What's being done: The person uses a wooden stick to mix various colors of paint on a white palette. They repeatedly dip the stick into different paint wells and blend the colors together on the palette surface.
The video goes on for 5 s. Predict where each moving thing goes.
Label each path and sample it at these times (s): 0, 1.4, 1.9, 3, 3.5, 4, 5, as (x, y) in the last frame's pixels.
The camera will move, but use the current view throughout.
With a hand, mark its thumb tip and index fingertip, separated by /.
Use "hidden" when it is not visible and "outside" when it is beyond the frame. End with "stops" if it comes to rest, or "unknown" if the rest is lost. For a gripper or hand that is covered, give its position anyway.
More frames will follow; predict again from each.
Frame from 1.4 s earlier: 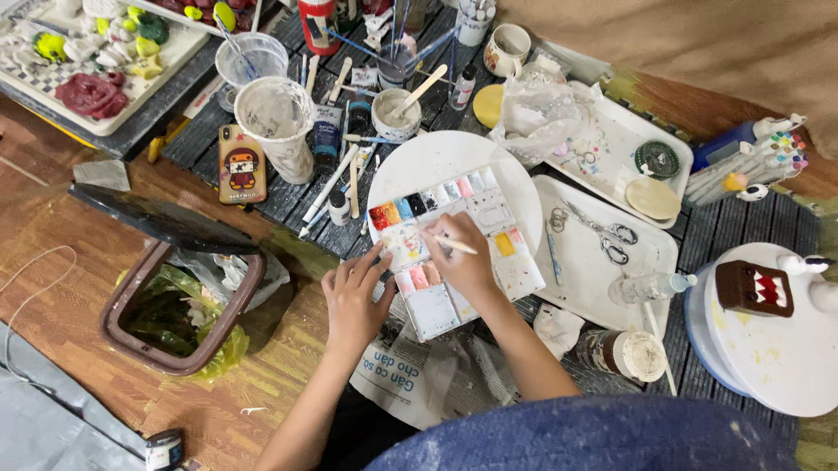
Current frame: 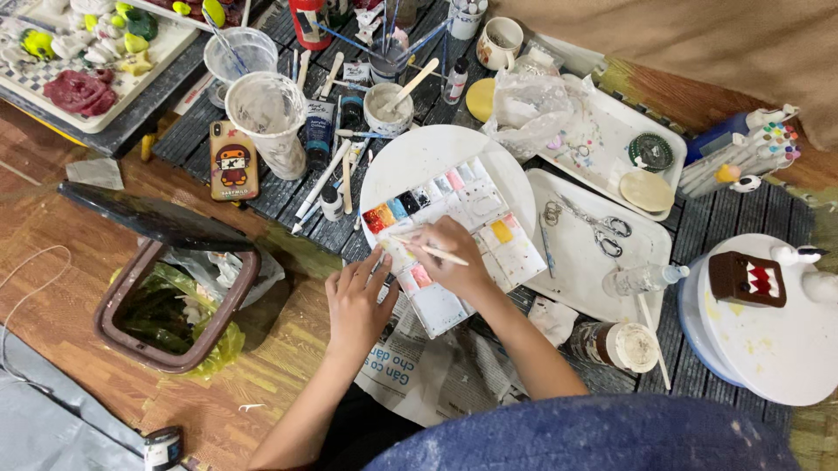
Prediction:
wooden mixing stick: (435, 251) (424, 248) (423, 247) (451, 249) (444, 266) (467, 265) (466, 258)
right hand: (413, 242)/(419, 241) (398, 251)/(407, 243) (400, 252)/(412, 244) (427, 258)/(436, 251) (426, 262)/(426, 249) (441, 269)/(447, 261) (442, 251)/(443, 241)

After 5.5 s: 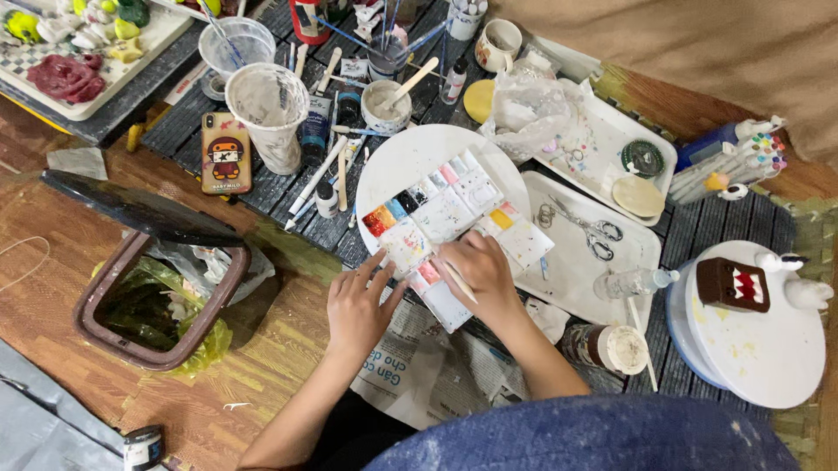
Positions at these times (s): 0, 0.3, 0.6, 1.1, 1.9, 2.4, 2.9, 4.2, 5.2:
white paint palette: (456, 239) (458, 236) (457, 236) (466, 237) (467, 234) stops
wooden mixing stick: (457, 277) (452, 262) (465, 258) (446, 245) (421, 229) (466, 232) (454, 268) hidden (458, 249)
left hand: (403, 282)/(389, 265) (409, 287)/(389, 265) (406, 286)/(392, 267) (414, 301)/(409, 267) (417, 302)/(412, 269) (417, 302)/(415, 269) (415, 298)/(416, 270) stops
right hand: (436, 264)/(440, 258) (430, 251)/(433, 241) (438, 247)/(446, 241) (435, 234)/(445, 222) (426, 222)/(420, 208) (444, 217)/(458, 210) (435, 255)/(445, 251) (446, 243)/(450, 243) (446, 242)/(454, 237)

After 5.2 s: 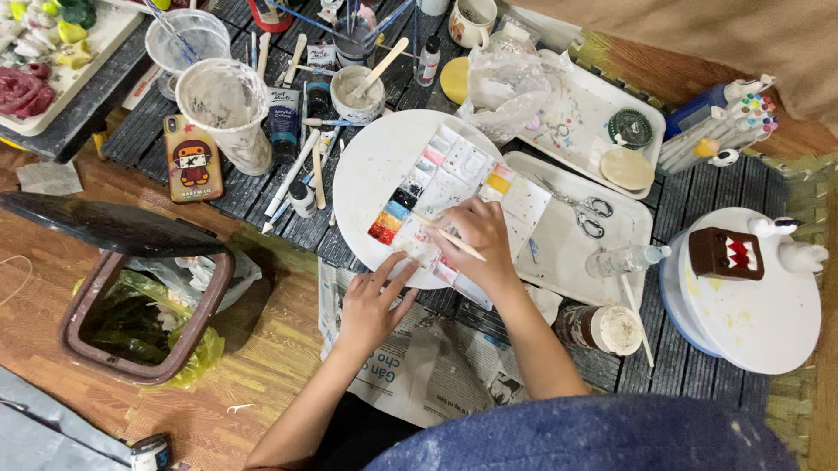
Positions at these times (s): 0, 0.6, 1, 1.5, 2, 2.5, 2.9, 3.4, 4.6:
white paint palette: (460, 216) (470, 209) (370, 225) (44, 295) (34, 338) (58, 318) (328, 215) (448, 178) (437, 206)
wooden mixing stick: (448, 237) (462, 239) (471, 241) (166, 288) (140, 327) (168, 300) (439, 200) (539, 110) (480, 235)
left hand: (412, 292)/(413, 263) (189, 280)/(172, 267) (46, 369)/(20, 362) outside outside outside (78, 290)/(141, 259) (393, 288)/(392, 274) (382, 235)/(358, 196)
right hand: (435, 231)/(443, 226) (542, 209)/(552, 213) (445, 210)/(460, 225) (139, 296)/(160, 295) (104, 332)/(123, 326) (116, 303)/(135, 303) (404, 169)/(426, 175) (490, 158)/(493, 136) (484, 228)/(493, 238)

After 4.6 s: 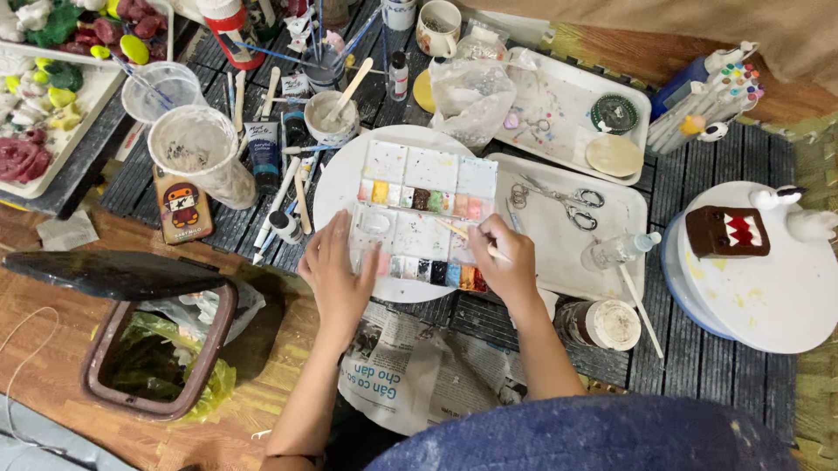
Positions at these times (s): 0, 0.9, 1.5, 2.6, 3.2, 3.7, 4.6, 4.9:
wooden mixing stick: (471, 239) (466, 237) (506, 279) (506, 282) (495, 283) (489, 273) (511, 266) (510, 271)
left hand: (374, 252)/(345, 217) (352, 249)/(345, 225) (445, 274)/(445, 268) (442, 297)/(430, 258) (453, 294)/(424, 252) stops
right hand: (474, 232)/(484, 241) (462, 226)/(473, 240) (529, 262)/(519, 280) (512, 278)/(516, 283) (500, 274)/(510, 282) (496, 263)/(505, 275) (518, 259)/(518, 272) (514, 264)/(515, 273)

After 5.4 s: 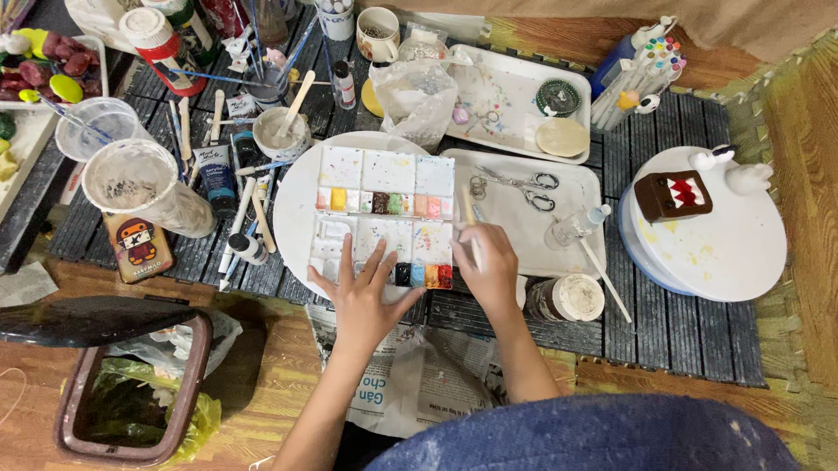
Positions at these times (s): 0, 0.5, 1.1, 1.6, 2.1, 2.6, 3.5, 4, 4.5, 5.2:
wooden mixing stick: (471, 226) (448, 218) (459, 224) (467, 213) (464, 215) (479, 228) (461, 223) (468, 259) (450, 280) (453, 282)
left hand: (422, 291)/(393, 259) (421, 290)/(392, 258) (420, 290)/(391, 257) (419, 292)/(391, 258) (420, 292)/(392, 259) (421, 293)/(393, 259) (421, 294)/(394, 261) (430, 293)/(424, 270) (412, 322)/(419, 315) (415, 297)/(396, 268)
right hand: (454, 240)/(464, 237) (443, 225)/(446, 221) (441, 227)/(452, 216) (455, 228)/(463, 218) (445, 231)/(460, 227) (461, 233)/(478, 231) (453, 238)/(457, 233) (450, 279)/(468, 274) (439, 295)/(449, 292) (450, 272)/(452, 278)

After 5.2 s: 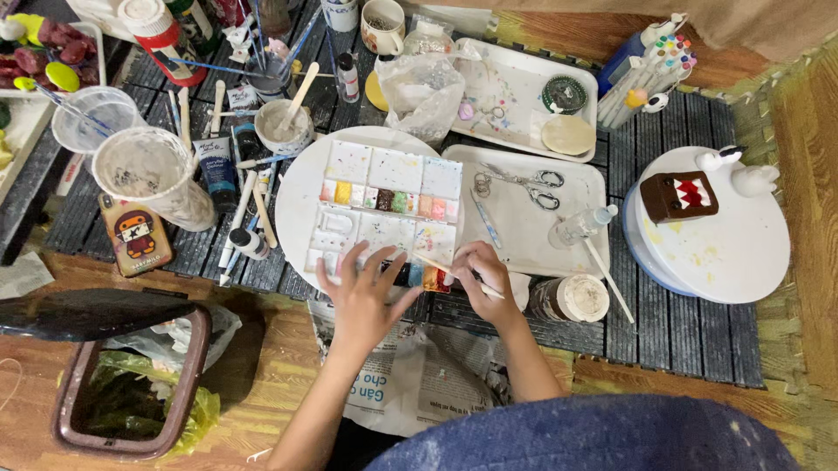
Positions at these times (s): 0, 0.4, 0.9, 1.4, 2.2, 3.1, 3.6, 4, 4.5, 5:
white paint palette: (386, 216) (387, 210) (387, 210) (380, 216) (374, 225) (364, 224) (367, 228) (366, 227) (372, 215) (372, 215)
wooden mixing stick: (458, 276) (454, 259) (462, 253) (454, 262) (474, 287) (365, 257) (422, 245) (425, 251) (378, 361) (359, 351)
left hand: (419, 291)/(401, 261) (421, 287)/(401, 259) (426, 284)/(404, 253) (379, 268)/(384, 258) (351, 278)/(345, 253) (379, 322)/(330, 260) (380, 323)/(331, 259) (379, 319)/(333, 259) (291, 337)/(259, 311) (338, 372)/(331, 342)
right hand: (456, 266)/(457, 272) (456, 250)/(455, 256) (466, 245)/(462, 250) (453, 251)/(458, 254) (449, 265)/(446, 263) (355, 269)/(360, 259) (398, 250)/(409, 249) (433, 266)/(434, 254) (379, 390)/(391, 378) (351, 385)/(363, 367)

